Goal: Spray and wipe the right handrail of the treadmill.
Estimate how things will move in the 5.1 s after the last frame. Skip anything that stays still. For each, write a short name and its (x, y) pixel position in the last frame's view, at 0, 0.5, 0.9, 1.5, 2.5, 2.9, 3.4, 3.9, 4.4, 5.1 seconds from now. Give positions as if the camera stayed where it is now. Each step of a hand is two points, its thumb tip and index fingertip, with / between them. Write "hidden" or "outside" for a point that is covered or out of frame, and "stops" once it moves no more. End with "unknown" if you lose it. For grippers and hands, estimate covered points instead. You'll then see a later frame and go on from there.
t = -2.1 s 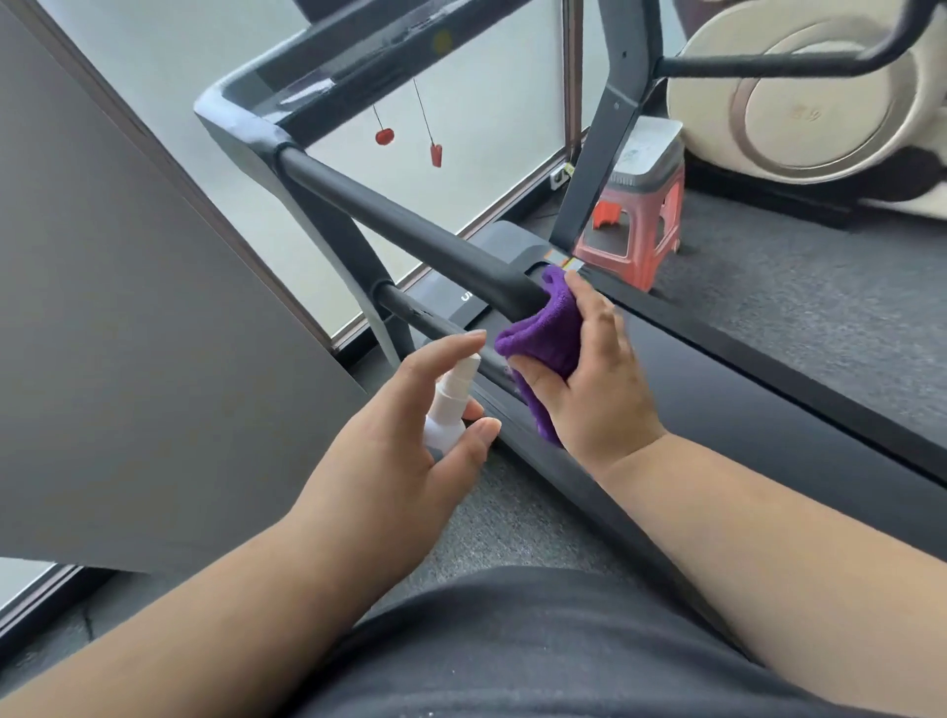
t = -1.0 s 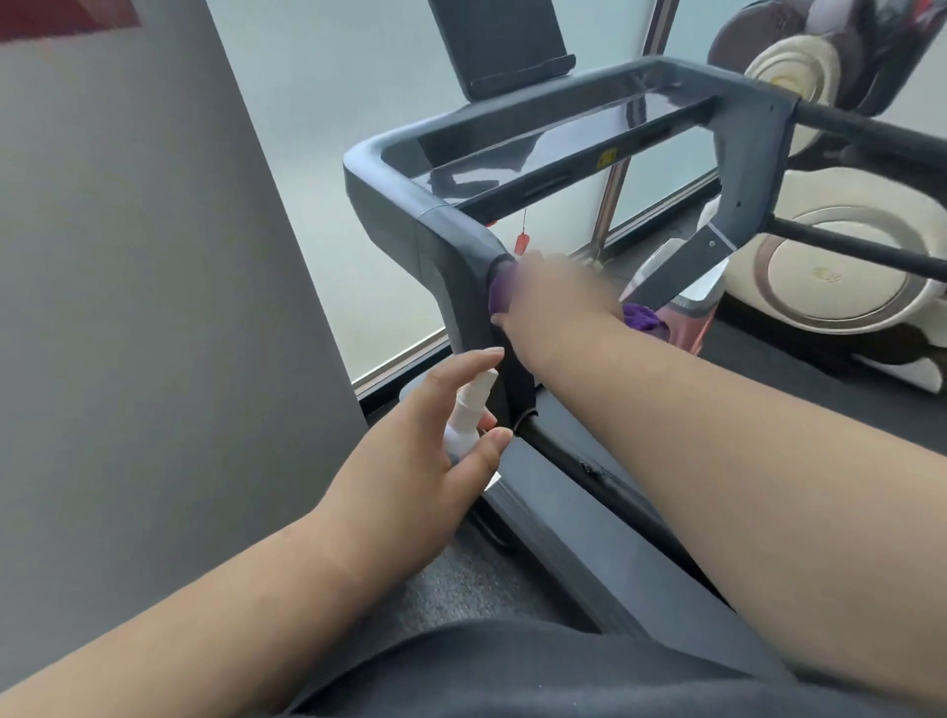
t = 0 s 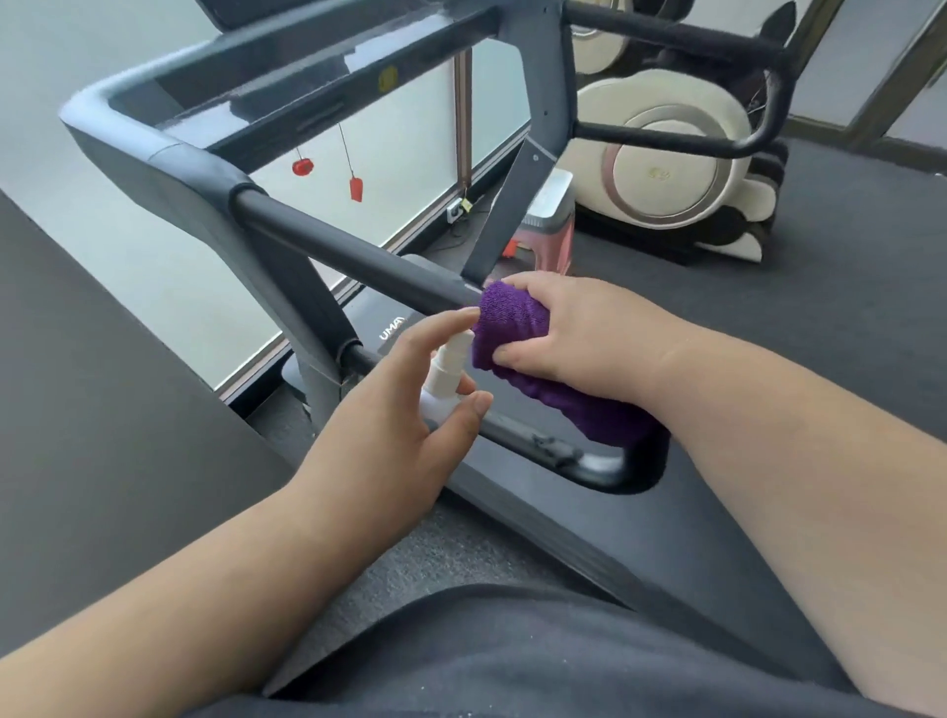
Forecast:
small white spray bottle: (442, 382) (573, 458) (575, 455) (269, 275) (356, 261) (413, 278) (520, 344) (517, 411) (484, 445) (396, 383)
purple cloth: (536, 355) (651, 434) (724, 471) (364, 448) (317, 413) (406, 439) (560, 545) (761, 355) (504, 353) (421, 304)
left hand: (485, 403)/(484, 324) (609, 481)/(613, 402) (614, 473)/(613, 394) (304, 288)/(291, 226) (363, 273)/(379, 226) (419, 293)/(439, 241) (528, 360)/(543, 298) (545, 421)/(544, 346) (518, 450)/(509, 377) (438, 386)/(424, 316)
right hand: (499, 351)/(489, 302) (618, 465)/(648, 369) (699, 485)/(709, 414) (332, 493)/(343, 399) (270, 433)/(320, 375) (365, 468)/(396, 393) (551, 603)/(517, 483) (824, 296)/(765, 257) (479, 342)/(493, 296) (407, 312)/(438, 264)

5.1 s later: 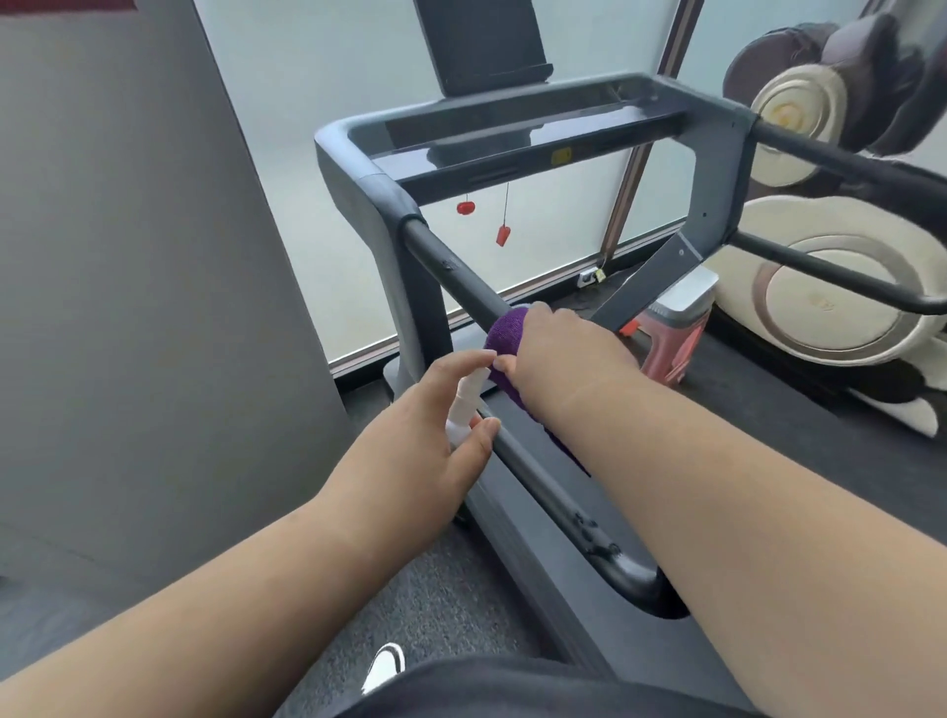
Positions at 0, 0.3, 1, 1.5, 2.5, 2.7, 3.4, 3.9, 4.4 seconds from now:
small white spray bottle: (463, 409) (408, 364) (340, 284) (313, 282) (313, 277) (307, 279) (324, 293) (347, 298) (381, 337)
purple cloth: (513, 352) (465, 302) (419, 249) (418, 245) (412, 247) (430, 264) (424, 259) (408, 242) (458, 297)
left hand: (497, 425)/(505, 363) (439, 379)/(438, 321) (365, 299)/(364, 243) (336, 296)/(338, 245) (339, 293)/(337, 236) (332, 296)/(329, 240) (343, 306)/(346, 252) (369, 312)/(372, 259) (407, 356)/(411, 293)
right hand: (499, 354)/(541, 323) (456, 311)/(498, 280) (409, 266)/(446, 230) (412, 253)/(431, 201) (402, 256)/(435, 222) (419, 278)/(451, 236) (415, 275)/(447, 218) (399, 255)/(434, 224) (436, 282)/(468, 265)

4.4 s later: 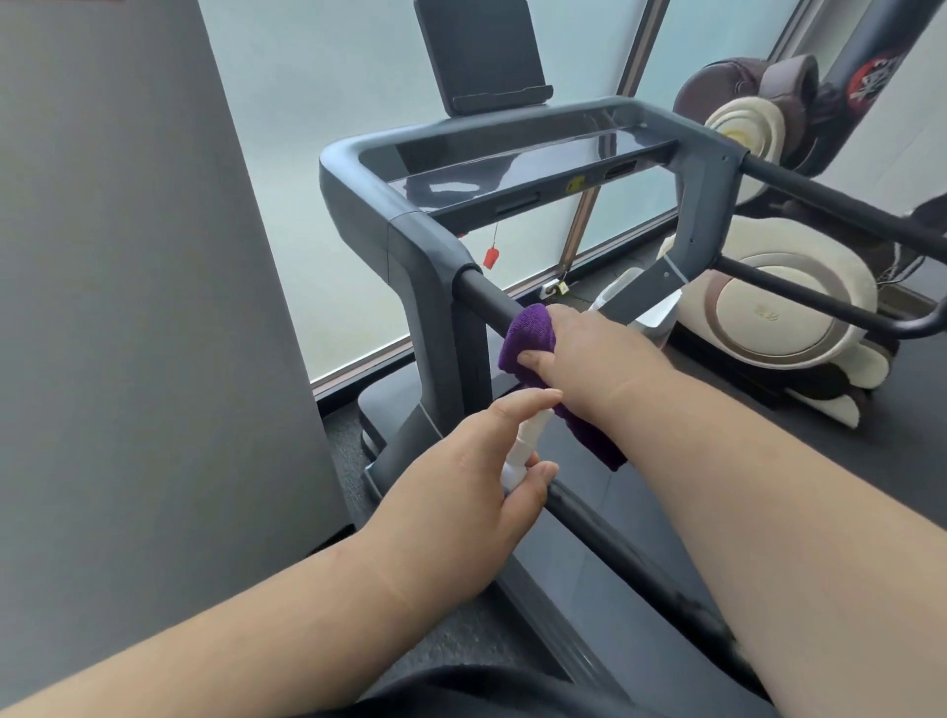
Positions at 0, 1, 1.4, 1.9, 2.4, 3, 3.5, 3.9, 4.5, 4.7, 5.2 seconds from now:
small white spray bottle: (521, 449) (510, 521) (428, 433) (542, 472) (791, 671) outside outside outside outside (729, 601) (447, 432)
purple cloth: (539, 363) (553, 378) (484, 318) (561, 379) (775, 550) (860, 700) (884, 654) (850, 713) (757, 521) (665, 449) (501, 316)
left hand: (554, 469)/(563, 395) (546, 534)/(542, 461) (463, 448)/(459, 380) (582, 497)/(587, 423) (823, 687)/(867, 620) outside outside outside outside/(924, 654) (761, 624)/(783, 539) (483, 456)/(491, 382)
right hand: (518, 348)/(543, 323) (525, 366)/(567, 343) (457, 303)/(502, 288) (543, 379)/(570, 343) (758, 561)/(762, 488) outside/(861, 617) (852, 673)/(907, 572) outside/(875, 630) (772, 534)/(758, 442) (671, 468)/(675, 397) (476, 331)/(518, 289)

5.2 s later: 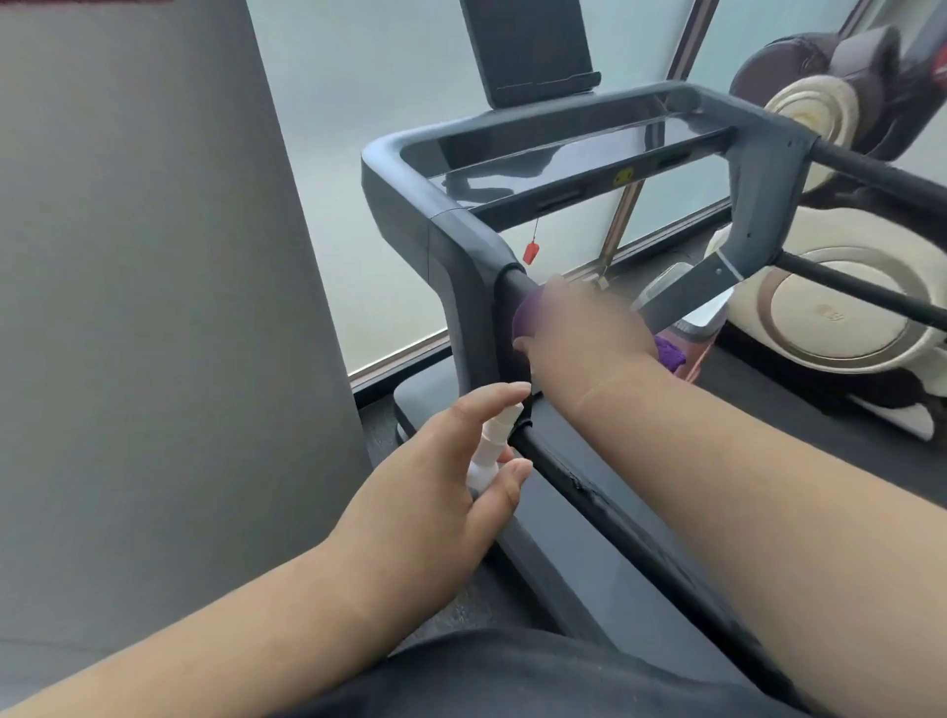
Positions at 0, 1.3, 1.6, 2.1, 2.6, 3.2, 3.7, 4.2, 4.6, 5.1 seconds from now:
small white spray bottle: (490, 449) (496, 410) (570, 497) outside outside outside outside (731, 706) (650, 618) (580, 566)
purple cloth: (545, 320) (507, 290) (572, 349) (837, 569) outside outside outside outside (772, 679) (749, 641)
left hand: (528, 475)/(538, 397) (525, 434)/(537, 371) (602, 523)/(625, 450) outside outside outside outside outside/(821, 698) (658, 670)/(728, 625) (595, 614)/(643, 558)
right hand: (518, 335)/(563, 291) (494, 310)/(538, 269) (566, 369)/(604, 324) (834, 585)/(841, 510) outside outside outside/(916, 675) outside (746, 705)/(833, 660) (691, 616)/(731, 593)

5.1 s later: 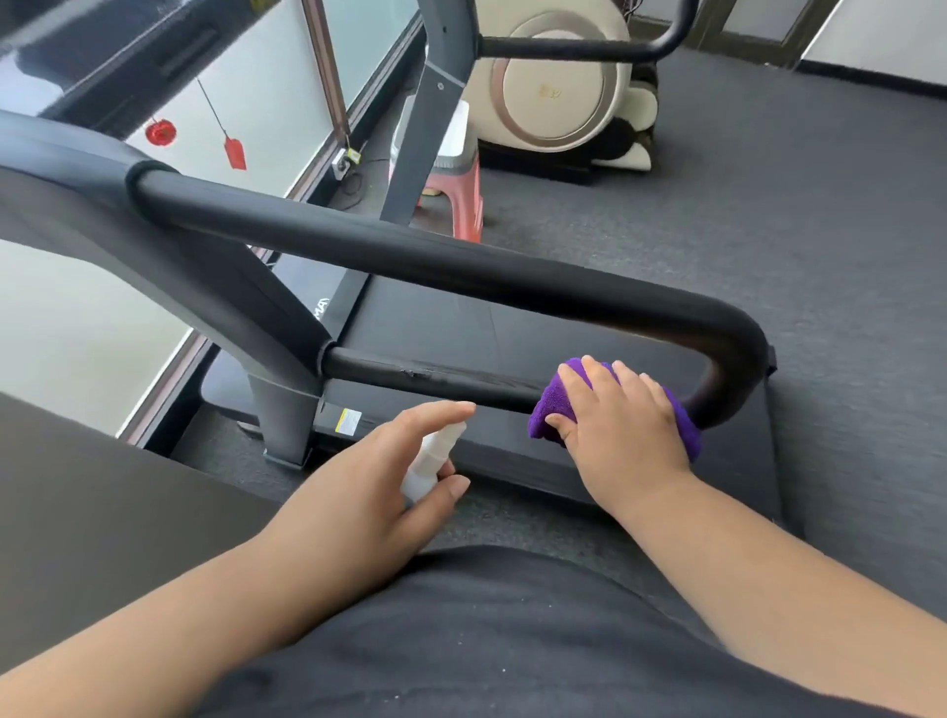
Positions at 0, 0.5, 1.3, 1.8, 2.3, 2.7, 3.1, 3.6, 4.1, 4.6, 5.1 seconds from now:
small white spray bottle: (428, 463) (440, 443) (291, 486) (296, 471) (247, 483) (284, 473) (247, 487) (315, 485) (450, 477) (498, 461) (417, 495)
purple cloth: (599, 403) (513, 385) (370, 365) (422, 373) (362, 362) (413, 370) (373, 359) (405, 365) (576, 402) (626, 386) (555, 396)
left hand: (466, 493)/(477, 415) (476, 463)/(480, 388) (331, 491)/(312, 423) (335, 477)/(315, 409) (289, 485)/(267, 417) (324, 481)/(306, 410) (291, 495)/(271, 423) (355, 500)/(346, 426) (488, 499)/(487, 426) (527, 483)/(541, 414) (451, 514)/(452, 443)
right hand: (554, 415)/(573, 375) (481, 415)/(489, 358) (342, 387)/(348, 330) (412, 403)/(401, 348) (334, 387)/(341, 321) (397, 402)/(387, 338) (365, 383)/(327, 327) (377, 389)/(356, 327) (551, 424)/(536, 361) (592, 409)/(589, 363) (497, 417)/(512, 362)

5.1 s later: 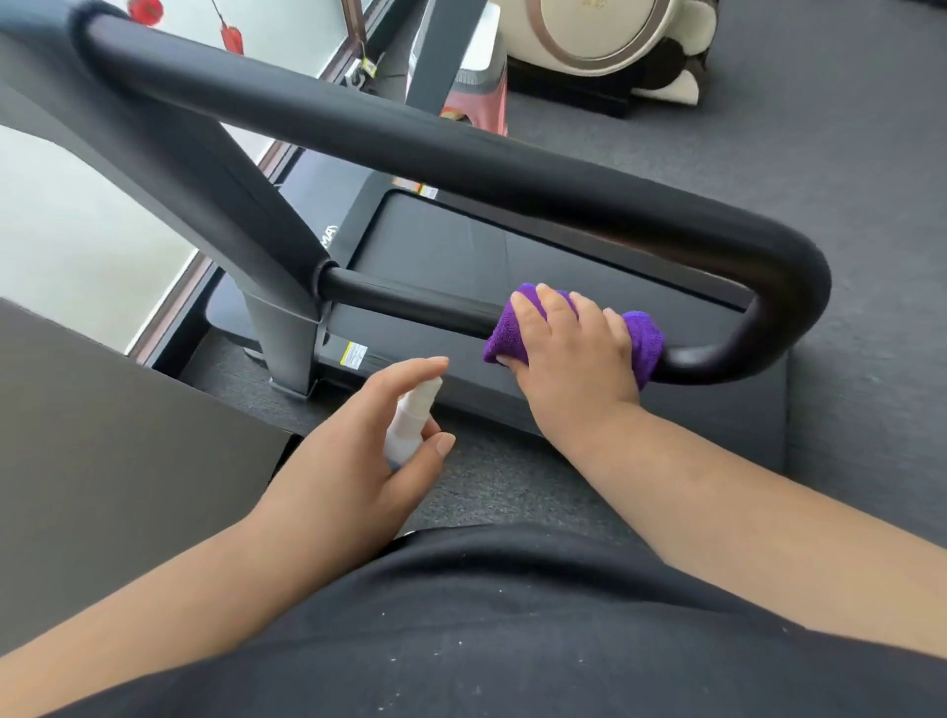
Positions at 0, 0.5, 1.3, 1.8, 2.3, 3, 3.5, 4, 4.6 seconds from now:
small white spray bottle: (408, 423) (288, 465) (348, 305) (398, 315) (529, 325) (556, 331) (480, 373) (447, 374) (431, 372)
purple cloth: (570, 335) (397, 303) (404, 435) (468, 443) (567, 472) (605, 465) (615, 347) (624, 310) (547, 333)
left hand: (445, 447)/(450, 370) (334, 488)/(324, 410) (363, 319)/(358, 273) (416, 328)/(412, 282) (549, 339)/(546, 287) (583, 353)/(583, 293) (507, 393)/(505, 336) (478, 392)/(473, 334) (463, 392)/(462, 334)
right hand: (503, 353)/(525, 295) (350, 324)/(341, 265) (386, 464)/(384, 399) (455, 469)/(443, 408) (564, 496)/(537, 419) (603, 480)/(577, 407) (561, 375)/(560, 318) (588, 320)/(589, 267) (516, 370)/(505, 302)

